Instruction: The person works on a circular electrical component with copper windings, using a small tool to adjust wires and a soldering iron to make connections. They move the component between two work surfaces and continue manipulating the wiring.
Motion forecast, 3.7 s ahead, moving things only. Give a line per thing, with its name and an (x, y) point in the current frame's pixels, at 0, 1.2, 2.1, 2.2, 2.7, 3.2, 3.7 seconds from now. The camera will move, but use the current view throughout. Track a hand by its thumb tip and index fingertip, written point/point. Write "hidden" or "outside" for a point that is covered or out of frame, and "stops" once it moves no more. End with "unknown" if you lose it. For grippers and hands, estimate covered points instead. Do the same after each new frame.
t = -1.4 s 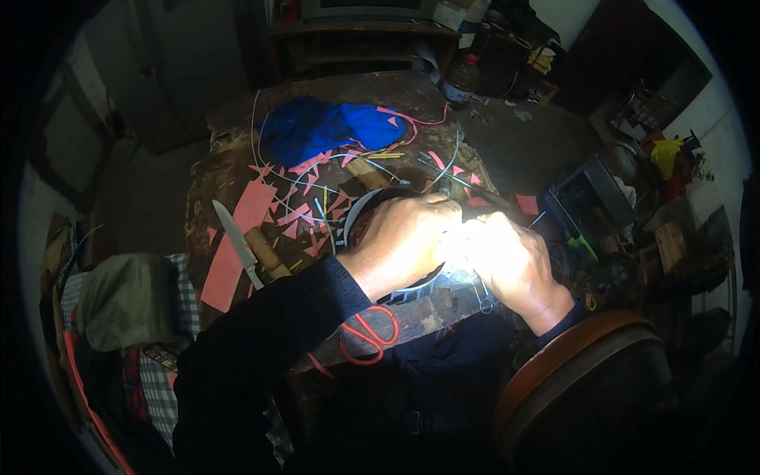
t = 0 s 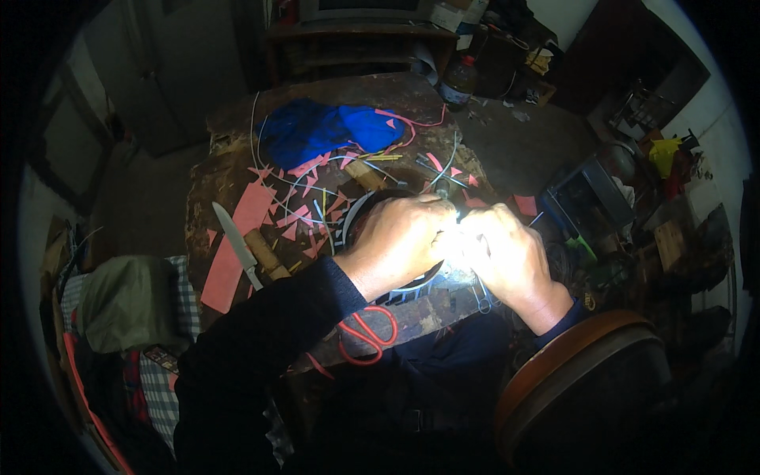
motor stator with copper windings: (398, 243) (404, 258) (393, 258) (395, 259) (398, 257) (397, 243) (404, 249)
left hand: (445, 234)/(441, 229) (425, 228)/(426, 223) (421, 235)/(410, 242) (422, 238)/(411, 246) (416, 244)/(412, 241) (367, 264)/(383, 238) (394, 265)/(408, 234)
right hand: (463, 238)/(468, 228) (449, 231)/(443, 220) (429, 243)/(430, 236) (433, 243)/(432, 232) (433, 249)/(426, 239) (427, 252)/(422, 241) (434, 252)/(422, 239)

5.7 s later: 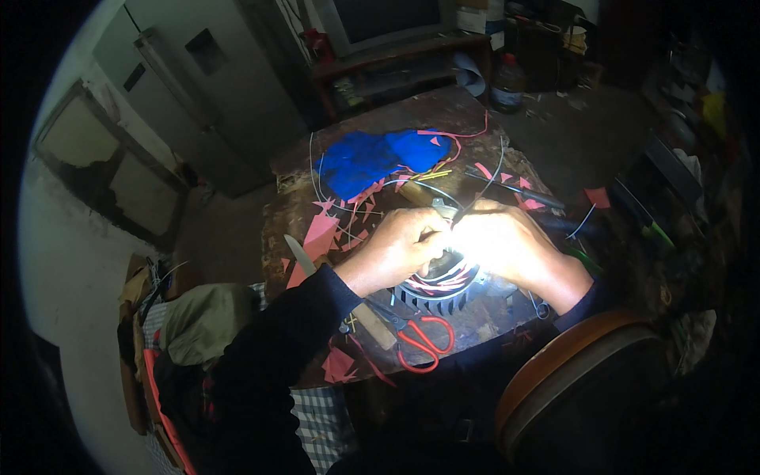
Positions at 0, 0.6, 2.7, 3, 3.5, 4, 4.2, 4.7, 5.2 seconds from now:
motor stator with copper windings: (439, 266) (426, 260) (403, 192) (396, 187) (375, 84) (726, 336) hidden hidden hidden
left hand: (450, 237)/(446, 243) (448, 231)/(456, 212) (339, 263)/(347, 243) (332, 271)/(338, 251) (308, 219)/(336, 221) (521, 256)/(539, 260) (628, 286)/(629, 297) unknown
right hand: (460, 243)/(459, 241) (465, 230)/(467, 215) (465, 232)/(482, 208) (459, 253)/(475, 223) (509, 184)/(518, 179) (683, 367)/(681, 335) (700, 404)/(700, 384) unknown

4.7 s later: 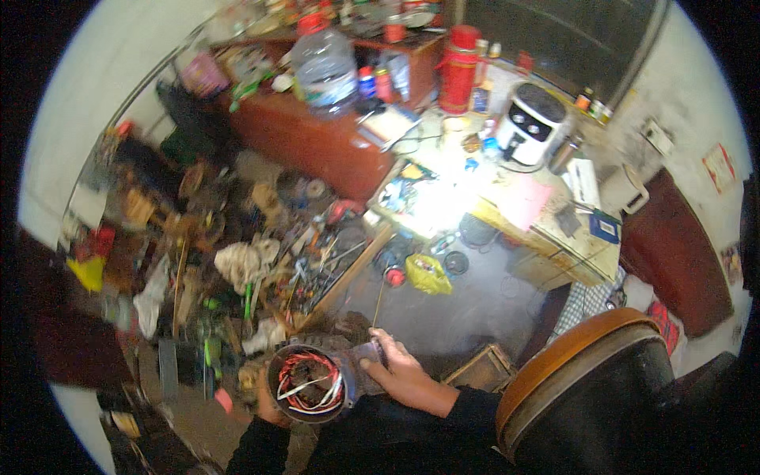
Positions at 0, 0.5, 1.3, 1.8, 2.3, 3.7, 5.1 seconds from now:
motor stator with copper windings: (315, 380) (486, 192) (577, 146) (574, 145) (589, 143) stops
teal-handled soldering iron: hidden (611, 210) (611, 210) (611, 210) (611, 210) hidden (635, 201)
left hand: (263, 362)/(285, 350) (411, 213)/(421, 214) (518, 164)/(520, 173) (514, 170)/(520, 178) (512, 200)/(516, 194) (475, 213)/(473, 214) (558, 166)/(562, 155)
right hand: (364, 363)/(377, 330) (493, 243)/(501, 236) (562, 215)/(564, 211) (568, 205)/(567, 212) (597, 247)/(594, 248) (638, 254)/(635, 254) (653, 189)/(643, 191)

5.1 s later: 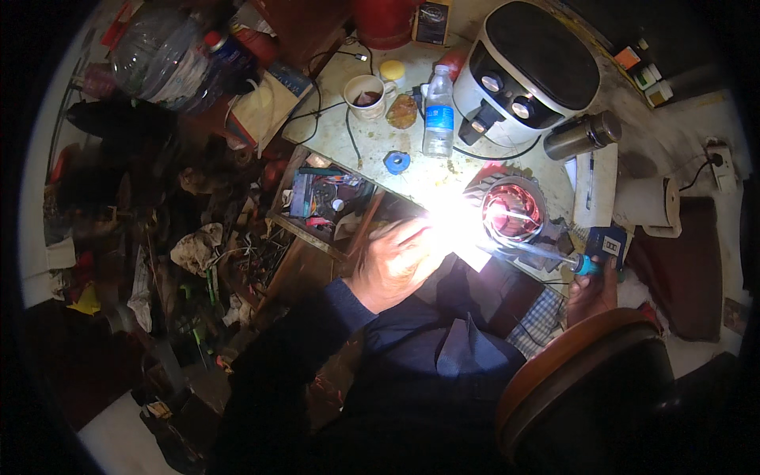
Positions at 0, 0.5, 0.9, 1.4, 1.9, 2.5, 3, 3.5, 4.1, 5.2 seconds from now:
teal-handled soldering iron: (582, 265) (585, 247) (580, 248) (576, 245) (573, 246) (572, 246) (572, 245) (569, 244) (564, 243) hidden
left hand: (440, 248)/(447, 237) (440, 231)/(440, 221) (442, 233)/(442, 221) (445, 232)/(445, 220) (444, 234)/(445, 221) (443, 236)/(442, 225) (443, 235)/(443, 224) (442, 232)/(442, 221) (443, 229)/(443, 218) (433, 196)/(427, 183)
right hand: (614, 263)/(598, 258) (611, 254)/(598, 246) (608, 248)/(593, 245) (607, 243)/(593, 245) (601, 242)/(590, 247) (601, 241)/(588, 246) (599, 241)/(586, 243) (596, 237)/(583, 240) (591, 234)/(578, 237) (605, 266)/(596, 256)

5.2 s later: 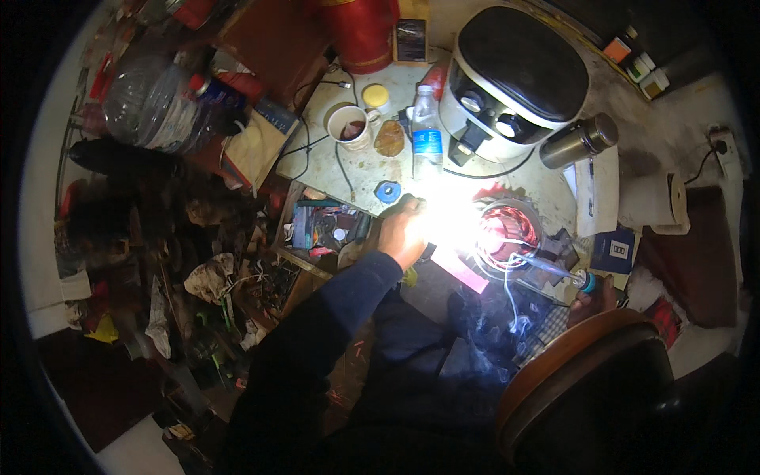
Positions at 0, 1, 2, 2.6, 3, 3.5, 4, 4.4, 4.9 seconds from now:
teal-handled soldering iron: hidden (582, 303) (573, 300) (566, 302) (559, 307) stops
left hand: (428, 221)/(423, 208) (458, 240)/(461, 226) (527, 237)/(528, 232) (526, 240)/(528, 232) (518, 241)/(522, 232) (523, 250)/(527, 242) (527, 249)/(528, 240) (523, 247)/(524, 237) (518, 239)/(521, 229)
right hand: (608, 280)/(598, 270) (604, 311)/(599, 304) (579, 316)/(588, 310) (564, 319)/(584, 313) (552, 330)/(573, 322) (553, 327)/(572, 319) (552, 325)/(572, 319) (551, 325)/(570, 318) (549, 326)/(565, 319)

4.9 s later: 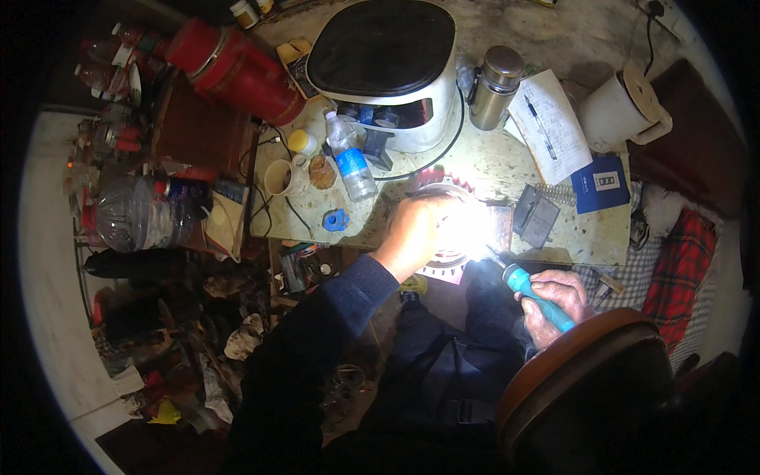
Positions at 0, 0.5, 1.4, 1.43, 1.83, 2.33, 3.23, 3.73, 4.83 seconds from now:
teal-handled soldering iron: (517, 278) (516, 280) (510, 287) (510, 287) (509, 290) (508, 292) (503, 295) stops
left hand: (460, 221)/(462, 209) (451, 236)/(451, 221) (445, 243)/(446, 231) (445, 243)/(446, 231) (446, 243)/(445, 230) (444, 244)/(443, 232) (449, 243)/(448, 231) (441, 243)/(442, 228) (439, 246)/(443, 229)
right hand: (520, 303)/(533, 291) (521, 305)/(533, 293) (513, 314)/(527, 304) (513, 315)/(527, 305) (514, 315)/(524, 308) (510, 317)/(520, 310) (506, 320)/(516, 313) (509, 322)/(519, 310) (503, 333)/(513, 324)

